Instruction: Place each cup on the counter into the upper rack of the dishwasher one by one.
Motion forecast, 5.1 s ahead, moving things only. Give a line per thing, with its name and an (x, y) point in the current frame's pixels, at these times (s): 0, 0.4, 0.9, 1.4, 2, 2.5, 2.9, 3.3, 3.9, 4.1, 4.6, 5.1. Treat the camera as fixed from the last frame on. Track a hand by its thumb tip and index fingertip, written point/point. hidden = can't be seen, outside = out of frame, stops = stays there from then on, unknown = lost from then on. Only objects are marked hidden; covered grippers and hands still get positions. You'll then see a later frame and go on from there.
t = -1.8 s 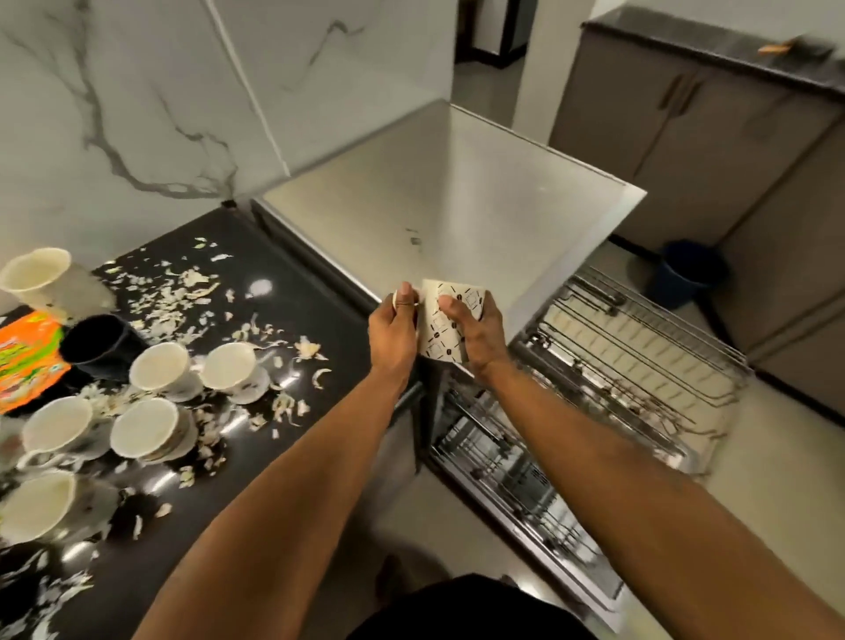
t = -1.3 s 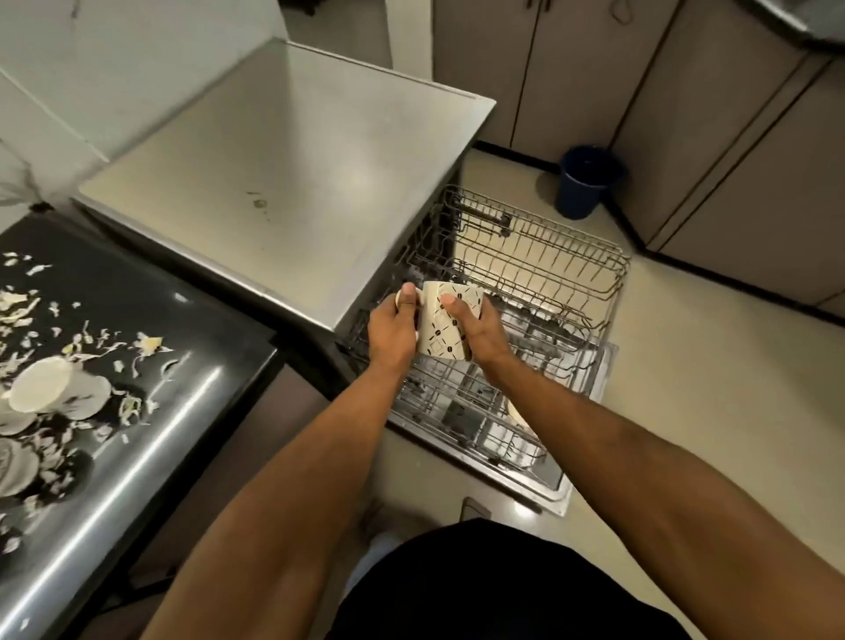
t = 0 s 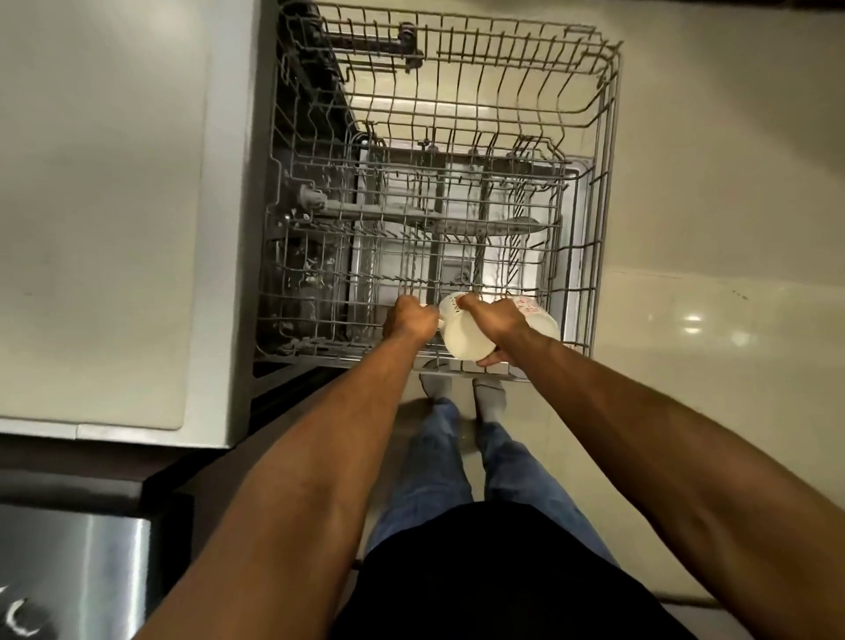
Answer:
left hand: (431, 308)/(426, 309) (431, 313)/(426, 311) (435, 315)/(426, 312) (434, 326)/(426, 319) (397, 363)/(354, 306) (105, 542)/outside outside outside outside outside outside outside
right hand: (456, 298)/(471, 319) (450, 299)/(469, 318) (459, 303)/(471, 310) (455, 321)/(464, 296) (414, 349)/(407, 288) (126, 536)/(100, 435) outside outside outside outside outside outside

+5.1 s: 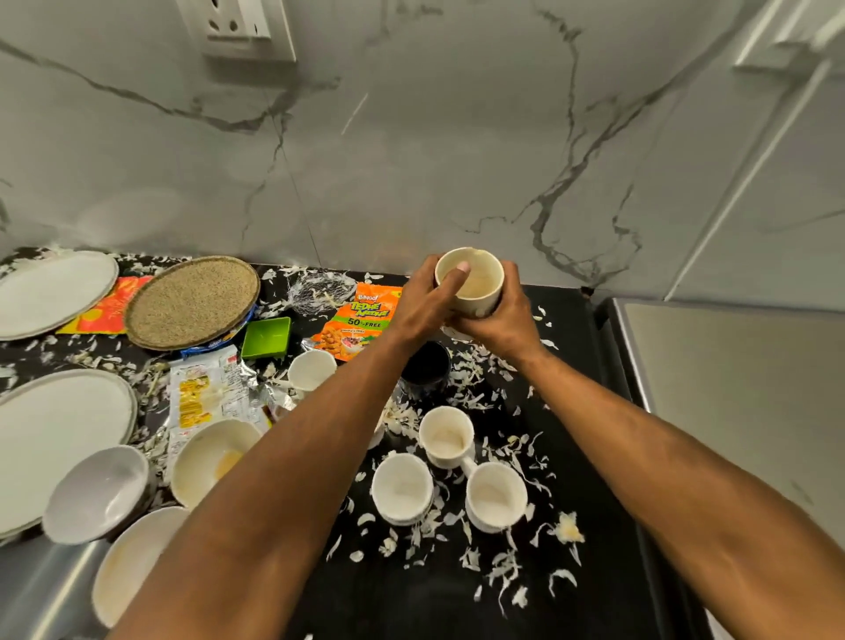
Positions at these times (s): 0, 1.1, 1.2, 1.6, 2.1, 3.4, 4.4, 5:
tall cream mug with small dark motifs: (470, 282) outside outside outside outside outside outside outside
left hand: (468, 261)/(463, 260) outside outside outside outside outside outside outside
right hand: (443, 315)/(481, 267) outside outside outside outside outside outside outside

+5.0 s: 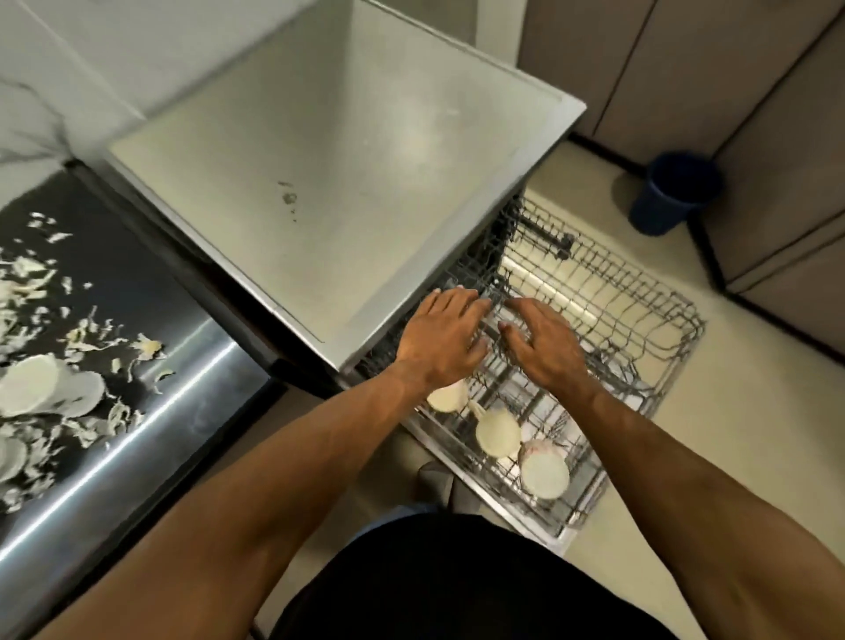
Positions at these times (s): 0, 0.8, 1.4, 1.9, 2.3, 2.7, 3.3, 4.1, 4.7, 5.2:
dark navy cup: outside outside outside outside outside outside outside (165, 329) (412, 390) (478, 415)
left hand: (489, 334)/(487, 293) (214, 316)/(178, 273) outside outside outside outside outside (184, 372)/(149, 300) (431, 437)/(404, 358) (491, 451)/(454, 370)
right hand: (503, 322)/(505, 306) (221, 299)/(233, 267) (3, 350)/(17, 315) outside outside outside outside (180, 365)/(155, 313) (430, 431)/(408, 374) (494, 449)/(475, 406)

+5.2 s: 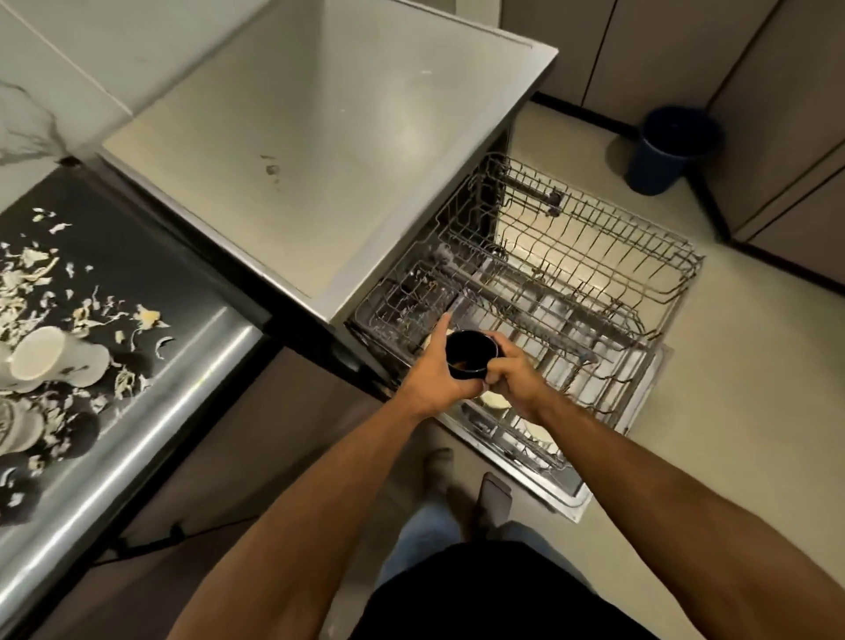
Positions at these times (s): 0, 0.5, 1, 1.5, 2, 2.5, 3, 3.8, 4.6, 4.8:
dark navy cup: (470, 355) (448, 339) (423, 318) (420, 320) (422, 328) (422, 328) (417, 329) (409, 331) stops
left hand: (485, 386)/(443, 314) (458, 365)/(438, 325) (438, 337)/(409, 303) (424, 342)/(405, 307) (418, 343)/(411, 307) (419, 343)/(415, 310) (444, 328)/(436, 293) (329, 316)/(289, 270) (36, 406)/outside (36, 398)/outside
right hand: (487, 382)/(467, 346) (464, 353)/(450, 331) (442, 348)/(450, 324) (442, 365)/(451, 327) (441, 367)/(451, 327) (443, 364)/(452, 323) (462, 334)/(477, 304) (352, 302)/(352, 253) (30, 382)/(49, 312) (8, 375)/(22, 315)

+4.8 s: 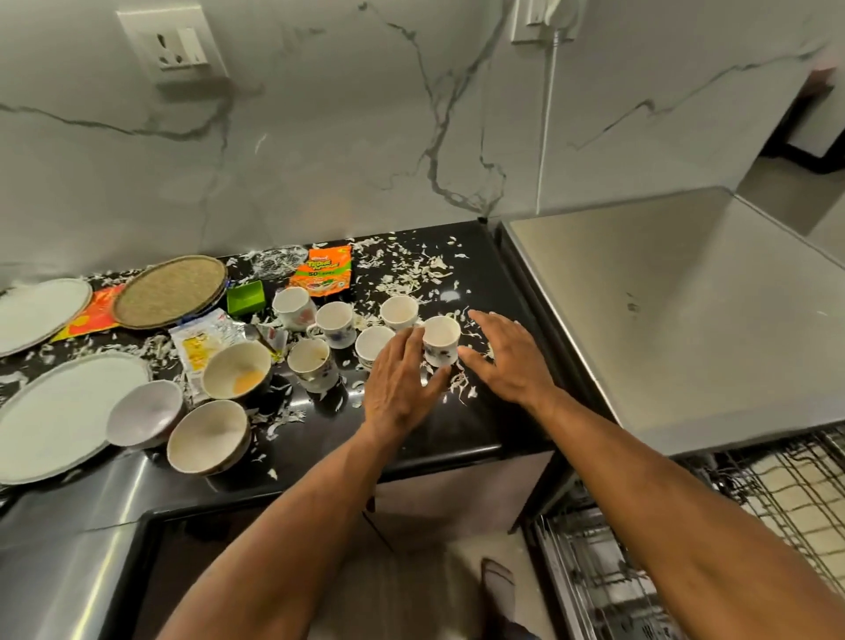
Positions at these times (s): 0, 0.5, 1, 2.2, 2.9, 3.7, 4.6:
small white teacup with blue floral print: (441, 339) (441, 339) (447, 337) (703, 525) outside outside outside
left hand: (447, 365)/(418, 323) (461, 351)/(419, 310) (467, 342)/(424, 311) (743, 573)/(710, 485) outside outside outside
right hand: (461, 347)/(470, 312) (455, 334)/(443, 309) (460, 331)/(443, 317) (745, 517)/(711, 510) outside outside outside

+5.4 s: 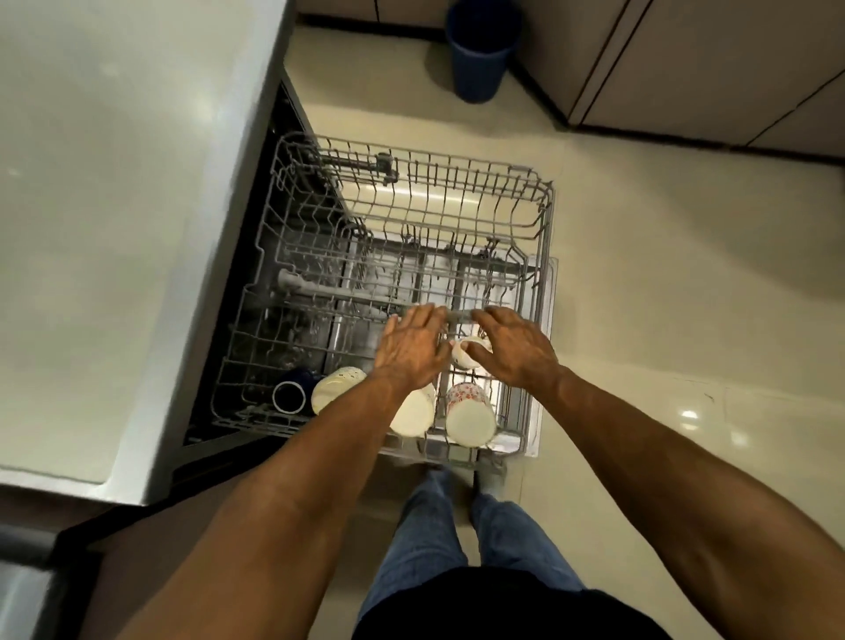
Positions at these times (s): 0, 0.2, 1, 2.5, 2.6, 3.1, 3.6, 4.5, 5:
small white teacup with banded pattern: outside outside outside outside outside outside outside (336, 447) (431, 372)
left hand: (451, 338)/(441, 302) (436, 317)/(420, 273) (156, 507)/(40, 439) outside outside outside outside (381, 471)/(301, 434) (464, 396)/(410, 352)
right hand: (464, 341)/(473, 306) (455, 324)/(465, 281) (186, 487)/(163, 376) outside outside outside outside (340, 421)/(324, 445) (445, 356)/(430, 361)

